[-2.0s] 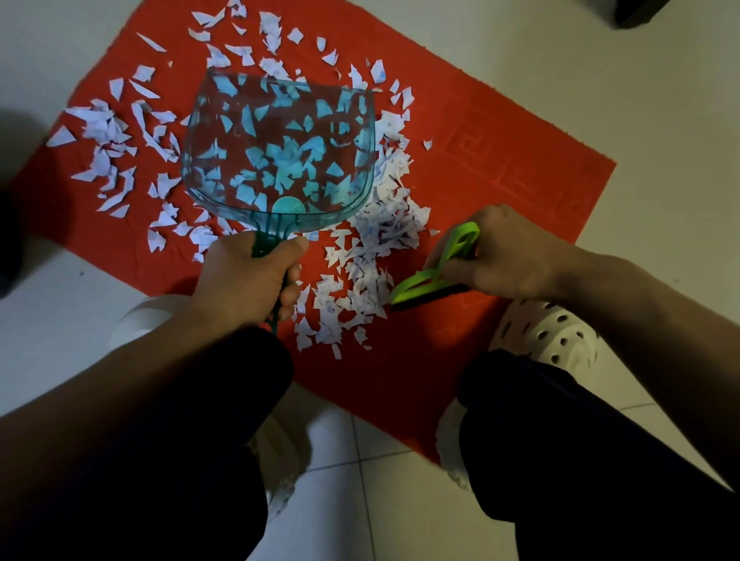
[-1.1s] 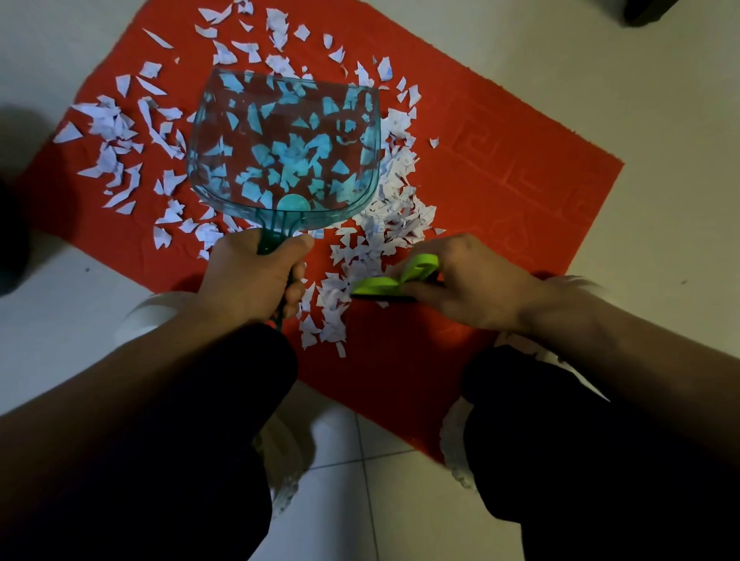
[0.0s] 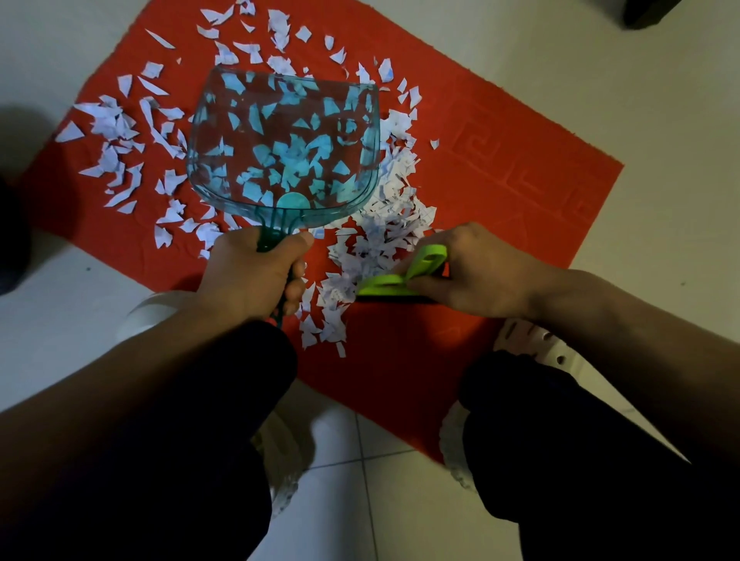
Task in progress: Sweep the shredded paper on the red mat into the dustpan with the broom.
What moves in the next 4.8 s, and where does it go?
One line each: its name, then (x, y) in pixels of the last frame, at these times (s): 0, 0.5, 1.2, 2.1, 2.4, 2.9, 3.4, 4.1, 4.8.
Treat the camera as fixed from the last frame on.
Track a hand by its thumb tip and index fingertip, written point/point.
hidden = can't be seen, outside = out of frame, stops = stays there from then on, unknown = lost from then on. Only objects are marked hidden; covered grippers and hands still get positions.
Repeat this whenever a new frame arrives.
translucent teal dustpan: (283, 152) (280, 152) (265, 156) (255, 152) (254, 152) (245, 148) (241, 149) (239, 150) (233, 149)
small green hand broom: (399, 283) (389, 286) (360, 329) (361, 319) (362, 280) (361, 278) (331, 342) (334, 304) (326, 276)
shredded white paper: (378, 228) (377, 227) (374, 227) (374, 225) (373, 219) (372, 216) (372, 220) (373, 217) (372, 211)
left hand: (311, 228)/(301, 264) (305, 228)/(296, 262) (290, 236)/(281, 269) (284, 229)/(272, 267) (280, 229)/(272, 265) (275, 228)/(265, 263) (272, 229)/(262, 264) (269, 228)/(261, 264) (265, 227)/(256, 262)
right hand: (405, 282)/(402, 275) (395, 287)/(373, 271) (367, 329)/(346, 323) (370, 318)/(351, 314) (377, 283)/(355, 272) (373, 280)/(351, 269) (336, 342)/(318, 335) (340, 303)/(322, 295) (332, 277)/(315, 267)

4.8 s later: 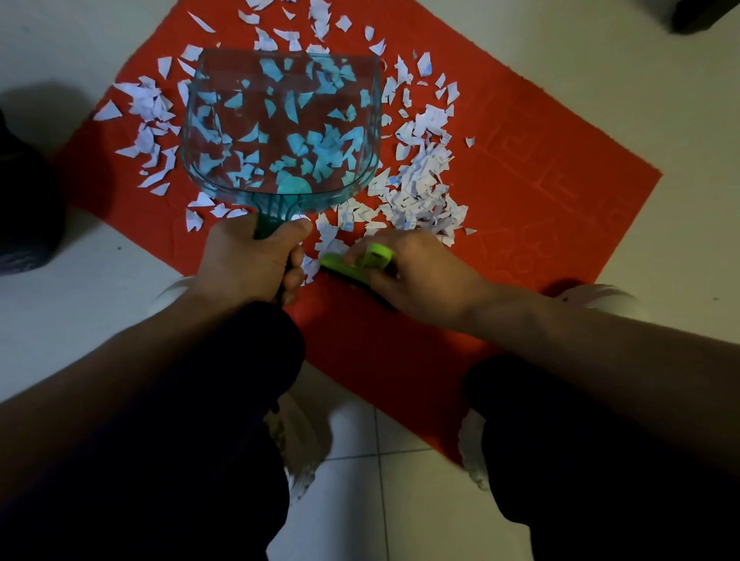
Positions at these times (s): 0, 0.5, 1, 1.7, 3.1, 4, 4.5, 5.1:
translucent teal dustpan: (281, 135) (282, 134) (290, 135) (291, 134) (316, 137) stops
small green hand broom: (358, 268) (380, 263) (389, 278) (400, 240) (511, 246) (489, 233) stops
left hand: (304, 216)/(295, 250) (306, 217)/(296, 252) (311, 218)/(302, 252) (315, 217)/(304, 249) (332, 220)/(320, 252) (332, 219)/(320, 246) stops
right hand: (365, 271)/(348, 259) (382, 258)/(369, 251) (398, 271)/(380, 263) (410, 236)/(389, 226) (520, 225)/(507, 233) (505, 213)/(487, 221) (501, 217)/(483, 226) (501, 220)/(481, 223)

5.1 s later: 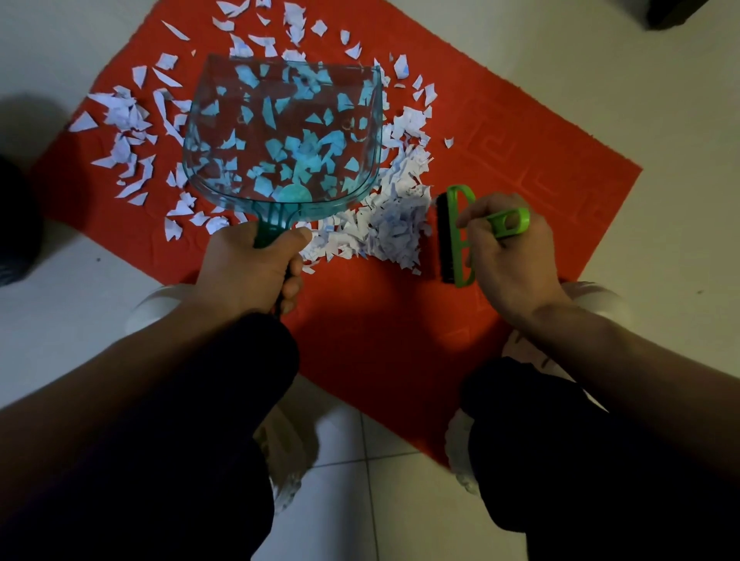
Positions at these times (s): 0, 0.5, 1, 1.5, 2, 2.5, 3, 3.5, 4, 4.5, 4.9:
translucent teal dustpan: (284, 143) (286, 142) (291, 139) (281, 103) (277, 121) (271, 124) (271, 130) (264, 133) (259, 132) (261, 133) (268, 129)
small green hand broom: (462, 234) (450, 222) (442, 206) (475, 162) (444, 137) (454, 147) (459, 154) (452, 154) (444, 159) (427, 173) (424, 160)
shredded white paper: (388, 220) (389, 218) (386, 216) (378, 209) (377, 211) (379, 212) (379, 212) (377, 213) (373, 213) stops
left hand: (307, 224)/(295, 252) (308, 225)/(297, 251) (316, 224)/(303, 253) (300, 198)/(284, 236) (303, 210)/(290, 250) (297, 214)/(283, 252) (298, 220)/(287, 259) (291, 222)/(279, 258) (289, 219)/(277, 258) (291, 221)/(278, 257) (297, 222)/(284, 256)
right hand: (476, 221)/(456, 224) (462, 211)/(449, 206) (453, 192)/(441, 186) (489, 145)/(474, 140) (441, 131)/(439, 138) (453, 147)/(452, 145) (464, 146)/(458, 143) (455, 130)/(456, 142) (456, 142)/(448, 143) (447, 151)/(435, 146) (451, 133)/(437, 132)

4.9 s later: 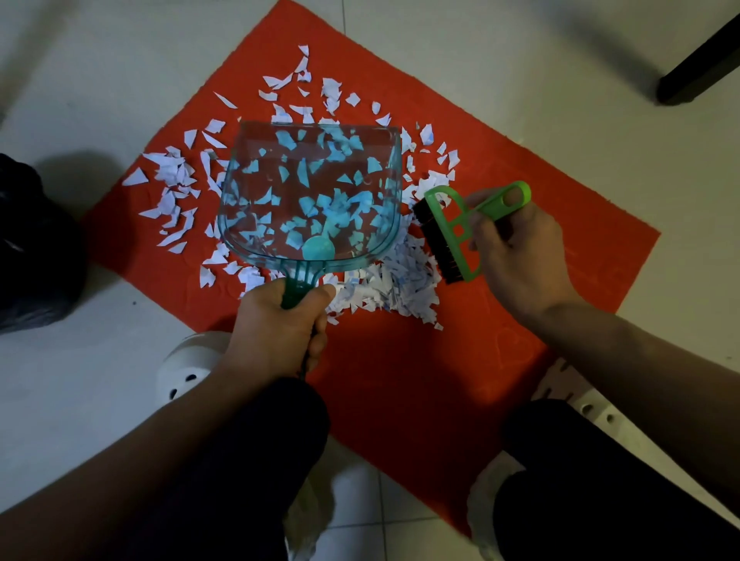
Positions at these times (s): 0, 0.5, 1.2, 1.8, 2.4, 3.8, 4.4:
translucent teal dustpan: (311, 201) (309, 200) (307, 196) (303, 196) (300, 196) (293, 193) (293, 191)
small green hand broom: (453, 229) (477, 214) (470, 217) (466, 224) (451, 233) (447, 209) (460, 215)
left hand: (331, 283)/(318, 317) (328, 279)/(316, 311) (326, 276)/(313, 314) (323, 276)/(312, 316) (322, 276)/(309, 316) (318, 274)/(307, 310) (317, 272)/(306, 311)
right hand: (480, 208)/(466, 204) (500, 192)/(486, 190) (488, 200)/(477, 195) (480, 208)/(471, 204) (468, 213)/(457, 207) (466, 201)/(456, 193) (475, 198)/(465, 194)

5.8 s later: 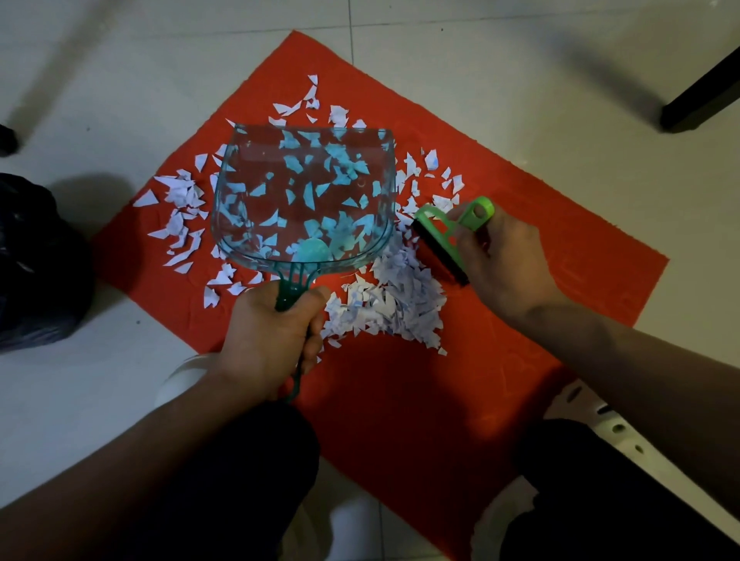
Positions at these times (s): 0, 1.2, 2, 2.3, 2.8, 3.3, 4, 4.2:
translucent teal dustpan: (305, 204) (291, 204) (293, 205) (299, 204) (294, 201) (293, 192) (291, 166) (291, 165)
small green hand broom: (446, 237) (468, 210) (468, 204) (433, 226) (437, 231) (453, 214) (444, 185) (468, 164)
left hand: (324, 283)/(312, 320) (310, 285)/(296, 324) (314, 284)/(303, 321) (318, 280)/(307, 319) (317, 279)/(306, 312) (313, 269)/(304, 304) (311, 243)/(302, 279) (310, 242)/(303, 273)
right hand: (463, 222)/(452, 215) (487, 189)/(476, 193) (484, 187)/(476, 189) (447, 211)/(438, 210) (451, 213)/(441, 213) (467, 203)/(456, 200) (461, 166)/(449, 164) (481, 144)/(474, 146)

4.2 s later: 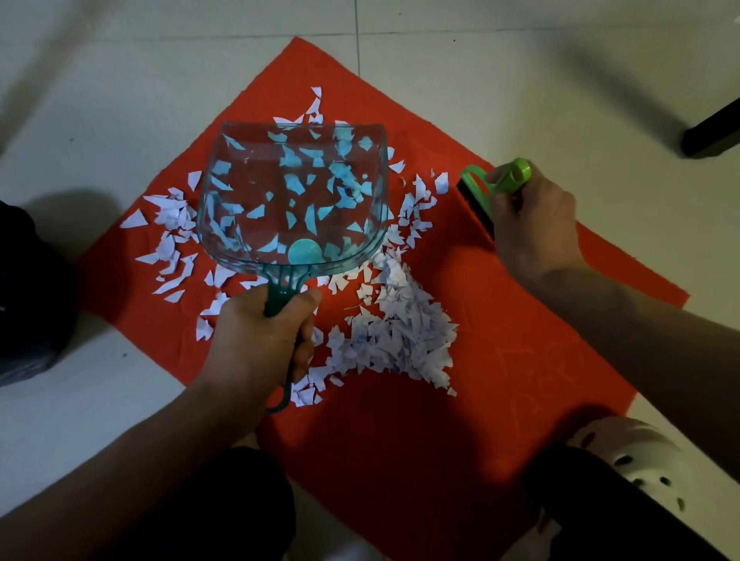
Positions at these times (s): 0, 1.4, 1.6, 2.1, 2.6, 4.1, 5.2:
translucent teal dustpan: (295, 202) (285, 201) (276, 202) (277, 204) (275, 206) (277, 191) (264, 198)
small green hand broom: (486, 197) (446, 187) (459, 184) (429, 199) (430, 217) (450, 165) (407, 218)
shredded white paper: (405, 329) (402, 325) (400, 327) (398, 328) (398, 330) (397, 321) (391, 321)
left hand: (315, 286)/(306, 323) (308, 285)/(300, 322) (303, 286)/(293, 323) (302, 287)/(296, 322) (302, 290)/(293, 328) (302, 273)/(297, 312) (292, 279)/(288, 316)
right hand: (502, 178)/(493, 177) (459, 176)/(452, 175) (478, 171)/(467, 164) (448, 188)/(430, 182) (447, 212)/(431, 205) (461, 164)/(455, 154) (420, 206)/(408, 202)

